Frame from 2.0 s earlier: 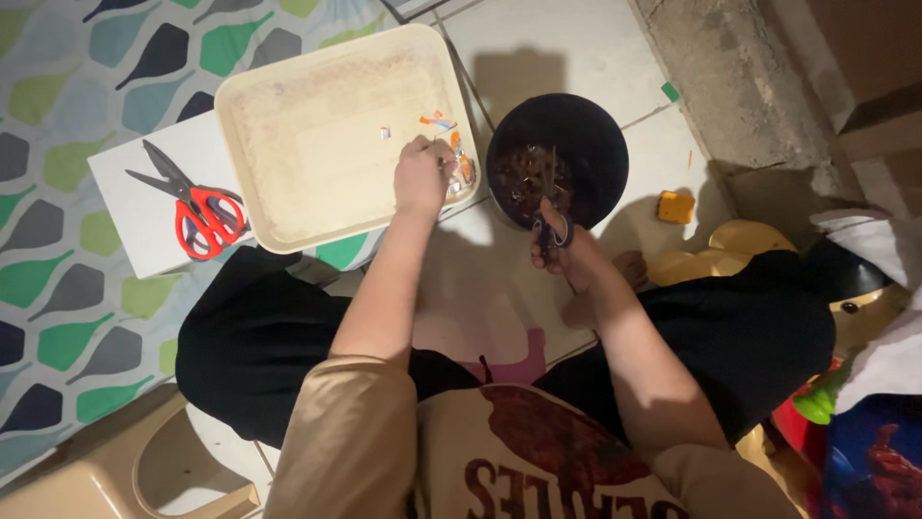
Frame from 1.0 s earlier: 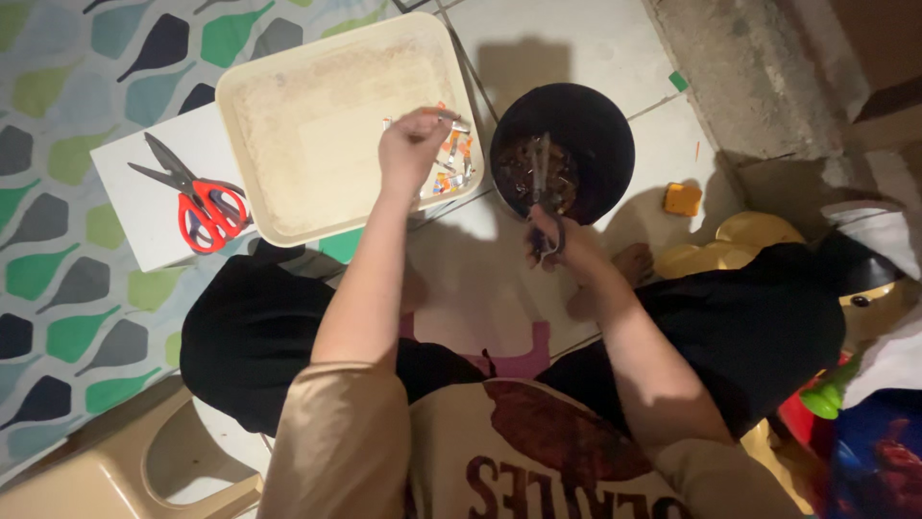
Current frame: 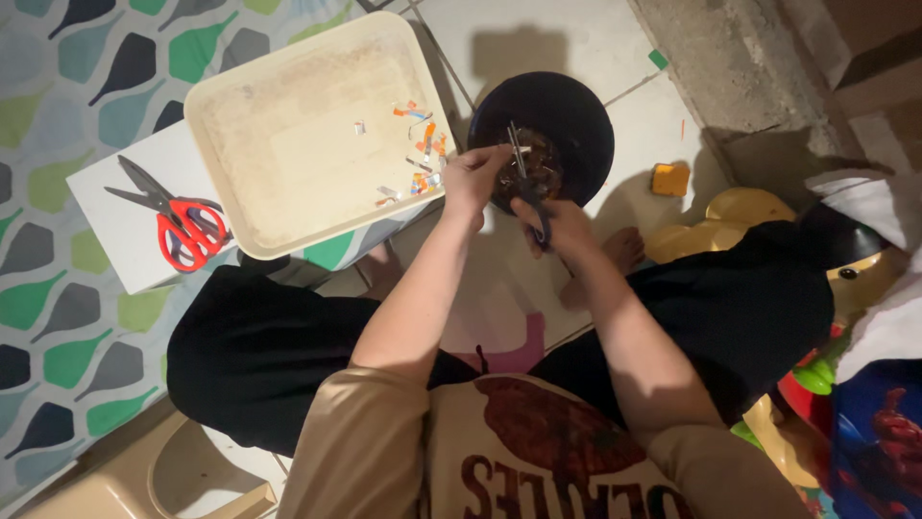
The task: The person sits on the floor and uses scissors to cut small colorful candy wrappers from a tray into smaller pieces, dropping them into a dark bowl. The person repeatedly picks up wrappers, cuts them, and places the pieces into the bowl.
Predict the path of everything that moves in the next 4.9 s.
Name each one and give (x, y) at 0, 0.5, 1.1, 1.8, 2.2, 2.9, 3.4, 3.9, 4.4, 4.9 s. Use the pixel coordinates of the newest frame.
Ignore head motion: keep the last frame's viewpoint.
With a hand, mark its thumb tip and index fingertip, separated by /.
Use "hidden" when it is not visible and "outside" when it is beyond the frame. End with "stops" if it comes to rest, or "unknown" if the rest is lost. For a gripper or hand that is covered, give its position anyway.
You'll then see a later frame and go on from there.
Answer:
dark blue-handled scissors: (527, 187) (540, 189) (534, 187) (509, 202) (513, 203) (592, 191) (717, 166) (694, 175) (654, 179) (749, 148)
dark round bowl: (542, 144) (542, 144) (542, 144) (542, 144) (542, 144) (542, 144) (542, 144) (542, 144) (575, 188) (650, 125)
orange and silver wrapper piece: hidden (423, 143) (432, 133) (479, 164) (500, 166) hidden hidden hidden hidden hidden
tiny shiny wrapper scrap: hidden hidden hidden (568, 40) (568, 40) (568, 40) (568, 40) (597, 26) (651, 1) hidden
left hand: (506, 150)/(508, 148) (491, 166)/(498, 159) (436, 148)/(427, 137) (472, 172)/(467, 165) (485, 175)/(484, 164) (528, 133)/(520, 135) (592, 65)/(593, 65) (601, 95)/(604, 92) (645, 10)/(614, 24) (565, 171)/(568, 158)
right hand: (515, 204)/(528, 234) (532, 183)/(525, 221) (525, 193)/(521, 224) (497, 222)/(517, 243) (504, 221)/(520, 243) (581, 186)/(583, 225) (694, 168)/(691, 188) (672, 177)/(668, 196) (625, 196)/(640, 172) (707, 166)/(725, 162)

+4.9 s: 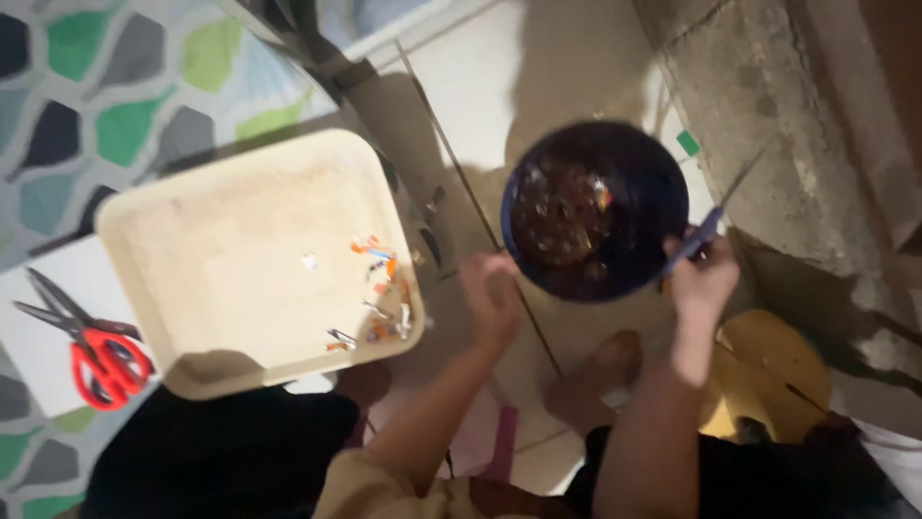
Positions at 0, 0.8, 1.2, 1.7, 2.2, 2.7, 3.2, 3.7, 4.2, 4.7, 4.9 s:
dark blue-handled scissors: (715, 216) (657, 211) (585, 224) (532, 247) (498, 301) (472, 317) (486, 317) (476, 312) stops
dark round bowl: (595, 211) (546, 210) (489, 261) (438, 276) stops
whitish foil wrapper strip: hidden hidden hidden (467, 296) (440, 272) (446, 263) (451, 253) (460, 267) (451, 260) (446, 256) (462, 264)
left hand: (506, 273)/(506, 262) (481, 305)/(480, 297) (458, 315)/(458, 306) (445, 312)/(441, 296) (420, 278)/(420, 274) (421, 272)/(417, 264) (434, 263)/(433, 259) (447, 275)/(449, 269) (437, 268)/(437, 258) (434, 263)/(434, 250) (447, 267)/(445, 258)
right hand: (671, 239)/(692, 231) (622, 247)/(637, 239) (567, 250)/(585, 248) (483, 292)/(501, 279) (478, 324)/(493, 316) (462, 334)/(476, 354) (477, 322)/(489, 352) (466, 324)/(483, 348) stops

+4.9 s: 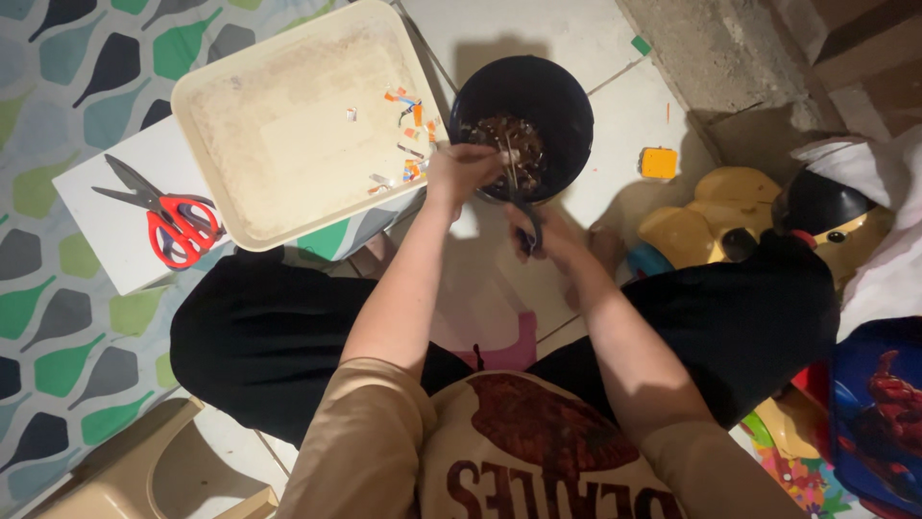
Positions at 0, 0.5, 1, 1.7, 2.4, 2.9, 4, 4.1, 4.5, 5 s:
dark blue-handled scissors: (516, 198) (524, 199) (538, 191) (526, 189) (533, 182) (532, 186) (492, 201) (496, 196) (521, 184) (515, 191)
small foil wrapper piece: hidden hidden (377, 176) (377, 176) (377, 176) hidden (470, 165) (482, 158) hidden hidden
left hand: (496, 158)/(491, 152) (498, 150)/(495, 144) (495, 160)/(495, 149) (395, 113)/(396, 115) (492, 153)/(487, 146) (401, 137)/(408, 130) (461, 174)/(460, 170) (464, 169)/(464, 166) (479, 160)/(485, 126) (392, 198)/(385, 182)
right hand: (508, 205)/(517, 235) (515, 204)/(520, 236) (527, 185)/(524, 224) (510, 201)/(517, 224) (516, 190)/(530, 220) (511, 202)/(522, 223) (483, 226)/(498, 240) (488, 220)/(505, 239) (509, 192)/(511, 225) (501, 202)/(509, 227)

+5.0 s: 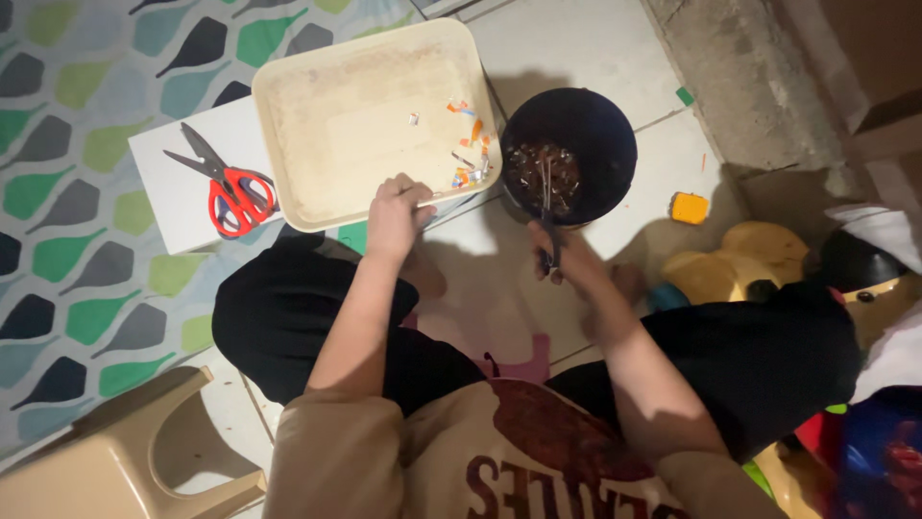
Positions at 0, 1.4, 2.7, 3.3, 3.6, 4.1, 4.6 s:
dark blue-handled scissors: (547, 218) (566, 213) (588, 218) (566, 210) (546, 218) (537, 217) (554, 215)
blue and orange wrapper piece: (460, 108) (494, 94) hidden hidden hidden hidden hidden
silver wrapper piece: hidden hidden (488, 168) (477, 163) (469, 144) (525, 180) (531, 188)
left hand: (433, 211)/(430, 196) (465, 116)/(469, 111) (546, 186)/(548, 183) (467, 170)/(468, 166) (459, 152)/(460, 150) (511, 190)/(517, 186) (528, 192)/(516, 190)
right hand: (535, 226)/(537, 251) (548, 222)/(551, 246) (571, 217)/(567, 247) (551, 218)/(551, 245) (534, 232)/(539, 250) (529, 234)/(544, 257) (543, 223)/(554, 251)

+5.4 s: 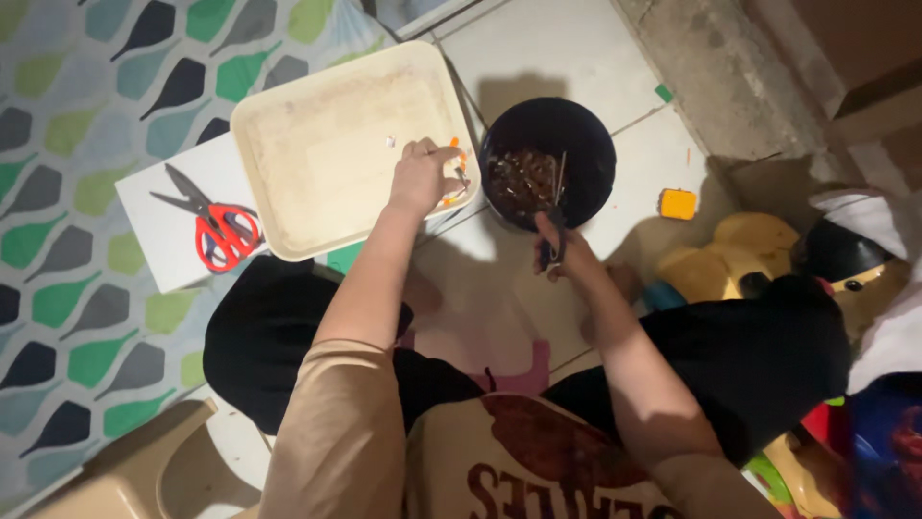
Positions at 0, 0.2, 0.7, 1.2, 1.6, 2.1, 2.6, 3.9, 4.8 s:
dark blue-handled scissors: (556, 212) (552, 211) (517, 224) (521, 215) (529, 220) (542, 219) (535, 214) (536, 223) (524, 221)
dark foil wrapper strip: (462, 176) (455, 170) (463, 145) (511, 171) (515, 187) (524, 173) (524, 182) hidden hidden
orange and blue foil wrapper: hidden hidden hidden (448, 149) (448, 149) (448, 149) (448, 149) (495, 159) (505, 164)
left hand: (455, 181)/(455, 154) (463, 181)/(460, 170) (460, 157)/(457, 152) (504, 176)/(498, 170) (508, 190)/(505, 181) (514, 179)/(515, 171) (514, 184)/(507, 178) (478, 166)/(476, 159) (501, 187)/(480, 159)
right hand: (541, 213)/(537, 243) (537, 217)/(534, 247) (506, 234)/(512, 257) (511, 222)/(514, 253) (520, 229)/(534, 256) (528, 229)/(532, 253) (530, 220)/(537, 249) (526, 227)/(527, 256) (513, 234)/(529, 261)

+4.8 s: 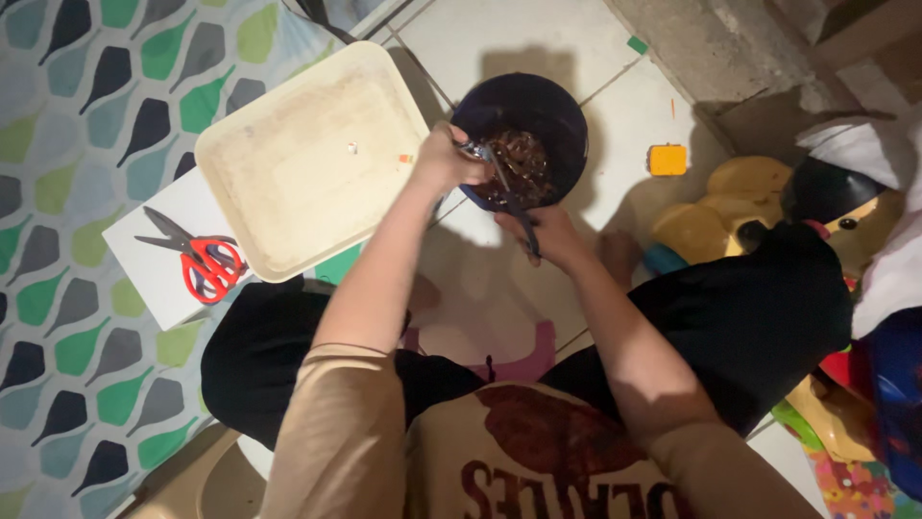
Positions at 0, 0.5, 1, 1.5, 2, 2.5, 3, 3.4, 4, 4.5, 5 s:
dark blue-handled scissors: (511, 202) (537, 191) (529, 190) (523, 190) (520, 206) (520, 202) (523, 197) (524, 194) (502, 204) (518, 197) (532, 197)
small orange wrapper piece: hidden hidden (428, 162) (435, 175) (482, 161) hidden hidden hidden hidden hidden hidden
small white and orange wrapper: hidden hidden hidden hidden hidden hidden (415, 179) (421, 176) (488, 162) hidden hidden
left hand: (486, 167)/(459, 140) (437, 138)/(439, 128) (455, 181)/(445, 172) (453, 175)/(448, 171) (485, 176)/(471, 144) (486, 156)/(470, 144) (414, 155)/(404, 150) (419, 169)/(413, 168) (480, 164)/(478, 158) (483, 156)/(479, 139) (373, 140)/(366, 115)
right hand: (501, 217)/(522, 242) (522, 195)/(526, 229) (514, 196)/(520, 228) (509, 201)/(516, 227) (516, 214)/(528, 239) (511, 213)/(530, 240) (508, 200)/(518, 230) (509, 201)/(516, 228) (498, 215)/(506, 240) (511, 198)/(519, 234) (523, 192)/(524, 224)

